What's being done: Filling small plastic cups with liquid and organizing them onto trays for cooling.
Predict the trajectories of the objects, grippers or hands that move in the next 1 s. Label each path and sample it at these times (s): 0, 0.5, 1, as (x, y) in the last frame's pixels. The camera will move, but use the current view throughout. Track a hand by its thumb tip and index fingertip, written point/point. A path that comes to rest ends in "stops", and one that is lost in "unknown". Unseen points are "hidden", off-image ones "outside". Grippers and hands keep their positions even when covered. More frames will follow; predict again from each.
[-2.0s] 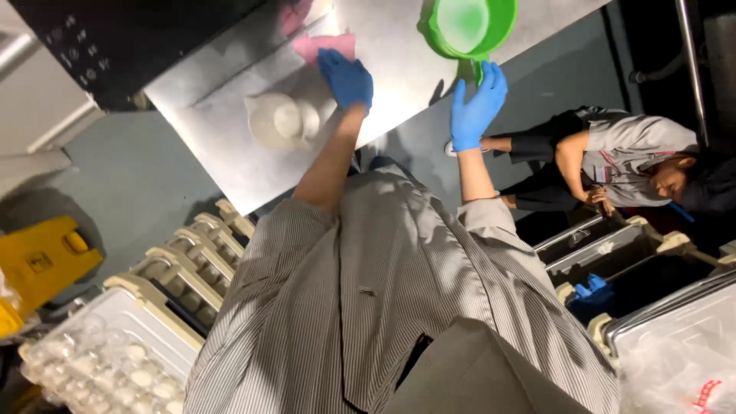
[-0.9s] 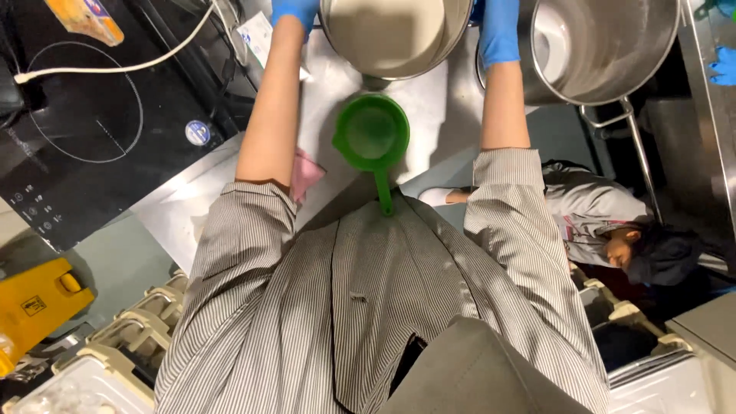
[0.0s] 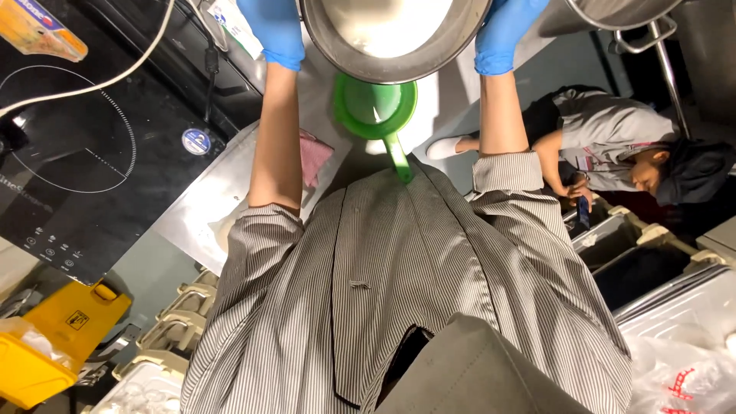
steel pot of white liquid: (393, 25) (398, 45) (399, 54)
left hand: outside (287, 11)/(280, 37) (291, 21)/(284, 42)

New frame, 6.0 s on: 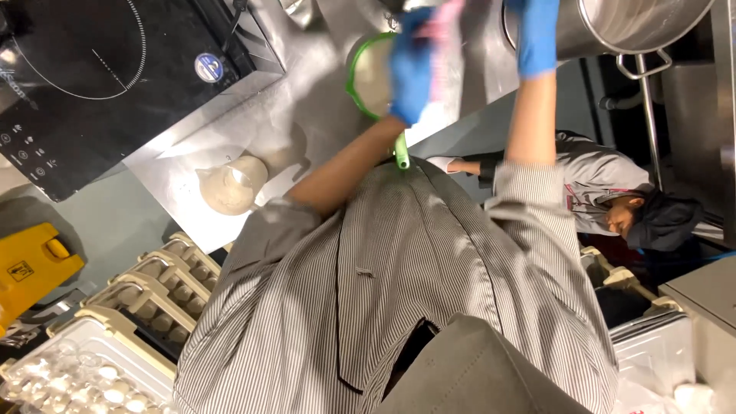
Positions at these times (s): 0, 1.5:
green plastic pitcher: (379, 76) (415, 89)
pink cloth: (443, 40) (324, 97)
clear plastic measuring jug: (233, 186) (271, 164)
left hand: (425, 35)/(431, 22) (309, 184)/(308, 185)
right hand: outside (422, 134)/(416, 137)

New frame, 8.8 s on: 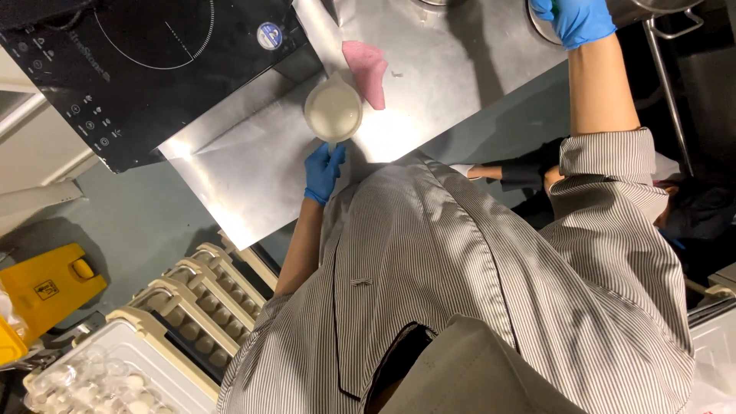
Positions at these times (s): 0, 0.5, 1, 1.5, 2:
green plastic pitcher: outside outside outside outside (447, 50)
pink cloth: (367, 70) (367, 70) (375, 81) outside (414, 100)
clear plastic measuring jug: (333, 110) (308, 133) stops
left hand: (341, 147)/(342, 154) (316, 186)/(319, 185) (374, 76)/(376, 61) outside (411, 90)/(402, 70)

